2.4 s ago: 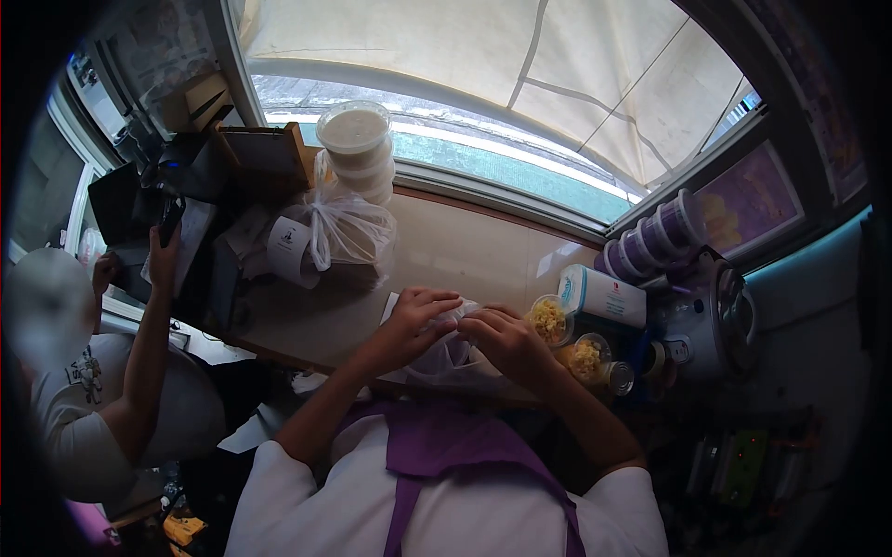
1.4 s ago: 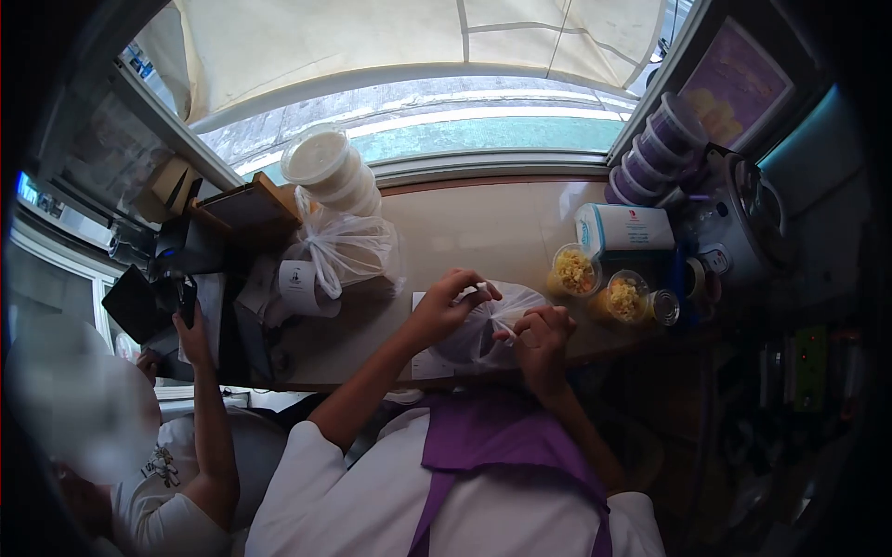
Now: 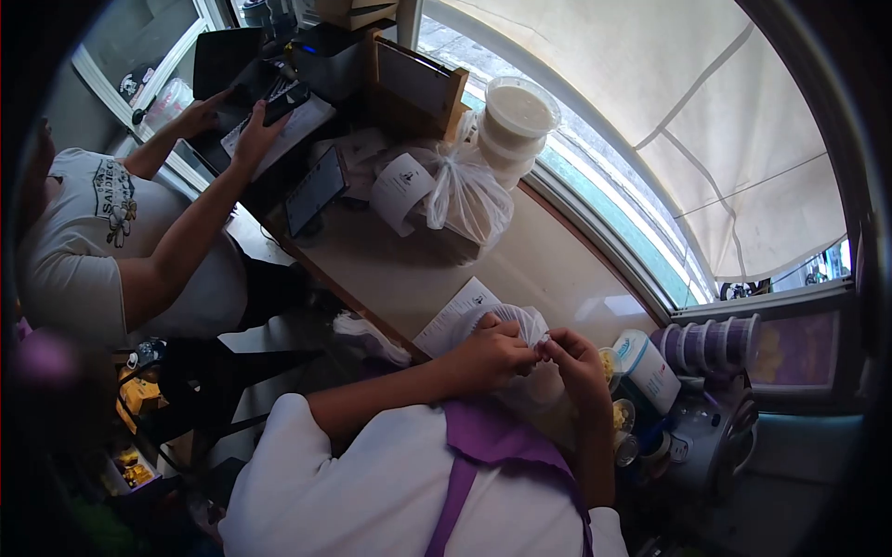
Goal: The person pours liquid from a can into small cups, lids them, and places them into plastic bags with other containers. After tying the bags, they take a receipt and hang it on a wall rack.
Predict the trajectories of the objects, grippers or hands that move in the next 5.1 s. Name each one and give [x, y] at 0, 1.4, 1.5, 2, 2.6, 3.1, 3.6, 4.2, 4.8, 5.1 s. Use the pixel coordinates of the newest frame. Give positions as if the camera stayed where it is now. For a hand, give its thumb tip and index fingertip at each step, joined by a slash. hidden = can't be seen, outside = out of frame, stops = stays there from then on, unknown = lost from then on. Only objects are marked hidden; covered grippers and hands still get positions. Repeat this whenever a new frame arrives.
knotted plastic bag of food containers: [521, 356] [515, 370] [515, 370] [521, 374] [521, 373] [521, 368] [506, 366] [516, 356] stops
left hand: [517, 368]/[529, 367] [530, 353]/[534, 346] [530, 353]/[532, 345] [534, 364]/[536, 348] [540, 357]/[546, 340] [538, 356]/[546, 343] [537, 342]/[535, 339] [520, 376]/[535, 371] [423, 443]/[427, 437] [434, 404]/[435, 389]
right hand: [549, 343]/[542, 342] [541, 355]/[539, 348] [541, 354]/[540, 349] [552, 342]/[556, 341] [548, 356]/[554, 348] [548, 364]/[554, 359] [551, 373]/[555, 363] [525, 457]/[526, 454] [478, 466]/[482, 467] [478, 481]/[482, 482]

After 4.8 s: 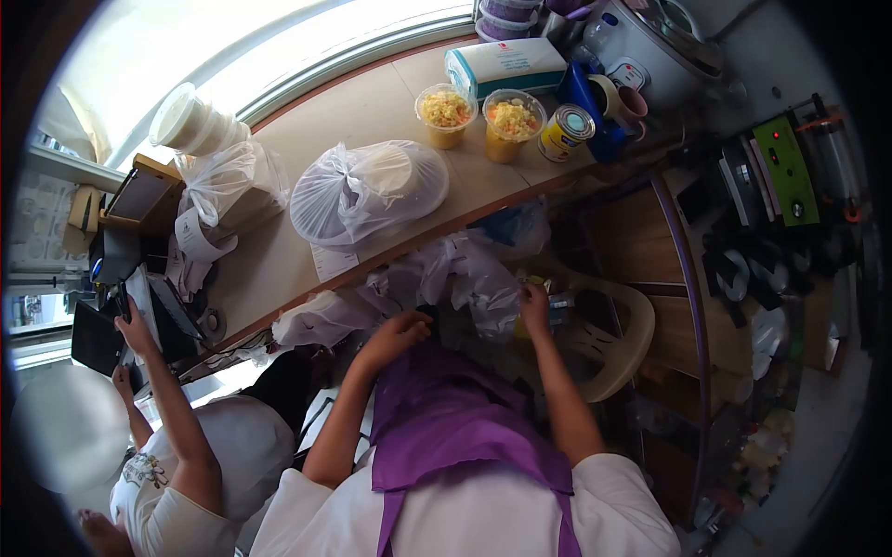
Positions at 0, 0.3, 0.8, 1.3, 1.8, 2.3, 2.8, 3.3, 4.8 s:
large translucent plastic bag: hidden [439, 266] [431, 313] [441, 345] [425, 371] [383, 436] [355, 434] [407, 398] [328, 315]
left hand: [426, 330]/[431, 321] [434, 295]/[421, 286] [435, 377]/[424, 366] [428, 331]/[445, 330] [415, 366]/[409, 353] [360, 423]/[352, 402] [402, 423]/[391, 413] [357, 417]/[324, 387] [297, 350]/[274, 319]
right hand: [518, 288]/[524, 285] [526, 298]/[531, 294] [441, 347]/[441, 343] [449, 373]/[461, 376] [460, 375]/[465, 360] [407, 396]/[404, 394] [398, 405]/[395, 397] [460, 332]/[456, 329] [408, 309]/[392, 291]

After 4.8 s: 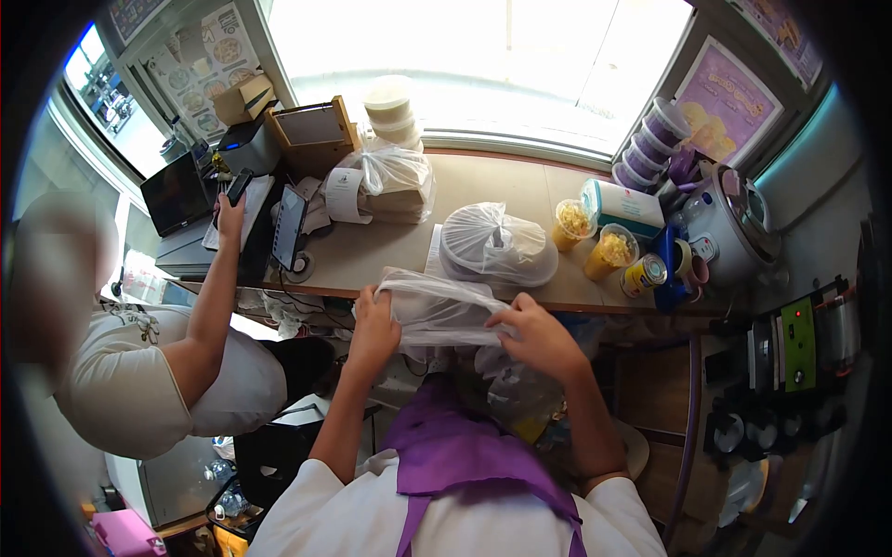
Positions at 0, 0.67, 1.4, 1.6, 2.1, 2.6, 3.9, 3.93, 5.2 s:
knotted plastic bag of food containers: [498, 246] [486, 247] [454, 169] [428, 208] [460, 260] [458, 246] [434, 240] stops
large translucent plastic bag: [442, 309] [421, 286] [464, 270] [487, 283] [423, 246] [423, 267] [459, 296] [458, 295] hidden
left hand: [390, 323]/[388, 289] [377, 280]/[371, 257] [429, 266]/[428, 236] [427, 272]/[434, 257] [401, 264]/[415, 239] [419, 271]/[408, 243] [510, 319]/[516, 293] [516, 316]/[521, 289] [504, 326]/[506, 297]
right hand: [509, 332]/[503, 315] [490, 224]/[502, 226] [467, 107]/[481, 123] [445, 163]/[461, 173] [456, 233]/[476, 240] [449, 208]/[459, 222] [419, 199]/[426, 210] [419, 199]/[425, 210] [434, 200]/[443, 210]

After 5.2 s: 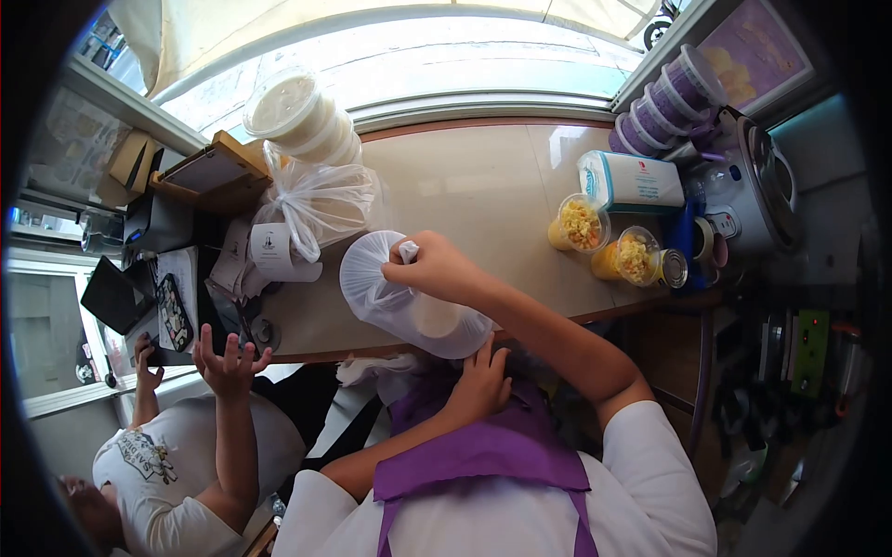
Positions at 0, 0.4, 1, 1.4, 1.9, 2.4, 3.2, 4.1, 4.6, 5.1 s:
large translucent plastic bag: hidden hidden hidden [368, 334] [377, 302] [386, 271] [391, 263] [401, 258] [434, 250] [458, 268]
left hand: [506, 378]/[505, 345] [476, 390]/[481, 368] [370, 302]/[357, 295] [346, 316]/[358, 313] [351, 301]/[357, 302] [356, 282]/[358, 286] [366, 263]/[366, 262] [363, 271]/[358, 260] [355, 285]/[359, 275] [362, 286]/[365, 277]
right hand: [390, 273]/[406, 280] [381, 277]/[405, 287] [382, 279]/[404, 297] [380, 306]/[406, 311] [438, 218]/[430, 229] [430, 254]/[432, 253] [445, 250]/[433, 244] [440, 264]/[421, 241] [467, 253]/[458, 231] [488, 276]/[492, 265]

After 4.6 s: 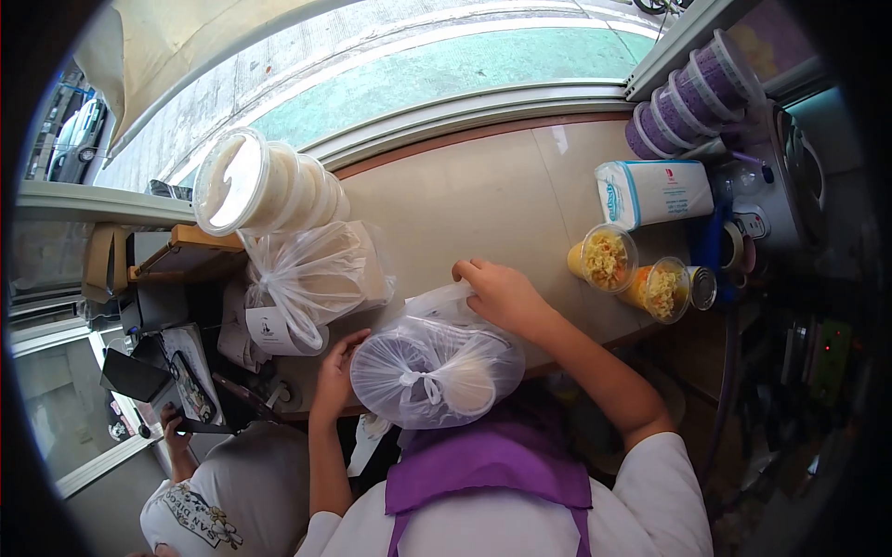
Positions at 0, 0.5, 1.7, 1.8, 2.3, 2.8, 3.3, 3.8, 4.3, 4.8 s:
knotted plastic bag of food containers: [435, 372] [435, 372] [435, 372] [435, 372] [435, 372] [435, 372] [435, 372] [435, 372] [417, 364] [424, 352]
large translucent plastic bag: [443, 304] [468, 307] [485, 315] [489, 308] [489, 310] [494, 311] [469, 301] [450, 306] [427, 329] [428, 347]
left hand: [365, 352]/[367, 337] [372, 347]/[374, 335] [373, 375]/[373, 364] [375, 377]/[373, 366] [386, 387]/[375, 383] [370, 385]/[362, 382] [364, 362]/[374, 364] [351, 366]/[361, 368] [334, 389]/[323, 386] [378, 442]/[361, 419]
right hand: [480, 303]/[467, 280] [505, 322]/[509, 310] [521, 340]/[522, 333] [521, 327]/[521, 319] [521, 337]/[523, 323] [536, 341]/[536, 339] [507, 315]/[504, 307] [449, 342]/[440, 325] [460, 366]/[438, 343] [505, 372]/[490, 345]

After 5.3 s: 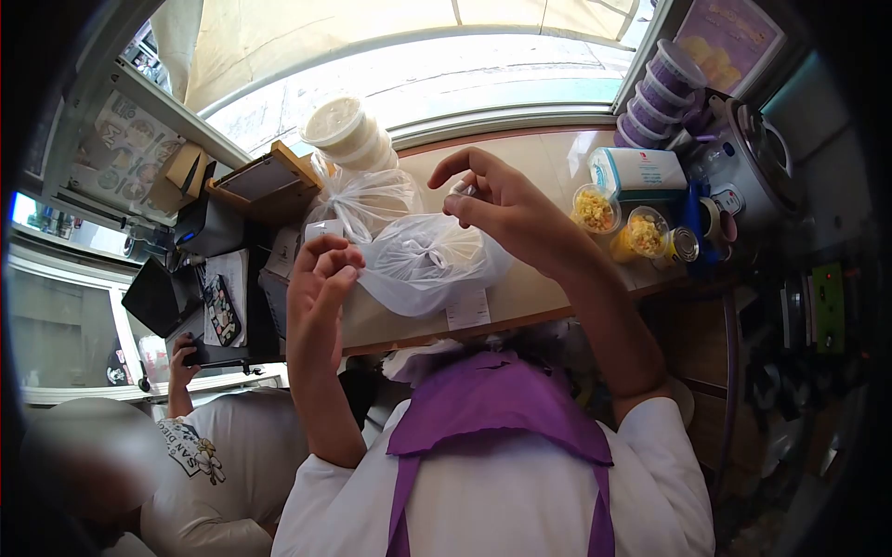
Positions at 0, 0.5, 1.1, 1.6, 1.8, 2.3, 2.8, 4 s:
knotted plastic bag of food containers: [429, 260] [365, 291] stops
large translucent plastic bag: [429, 276] [361, 300] [361, 291] stops
small translucent plastic bag: hidden hidden hidden hidden [483, 353] [477, 346] [495, 401] [511, 355]
left hand: [354, 270]/[342, 237] [270, 279]/[265, 257] [352, 388]/[362, 374] [447, 399]/[429, 392] [436, 384]/[413, 381] [464, 419]/[463, 414] [468, 393]/[479, 382] [497, 343]/[478, 330]
right hand: [447, 204]/[436, 187] [356, 260]/[350, 249] [497, 366]/[507, 376] [481, 363]/[489, 349] [496, 378]/[505, 365] [481, 367]/[485, 366] [510, 412]/[514, 410] [519, 346]/[528, 338]

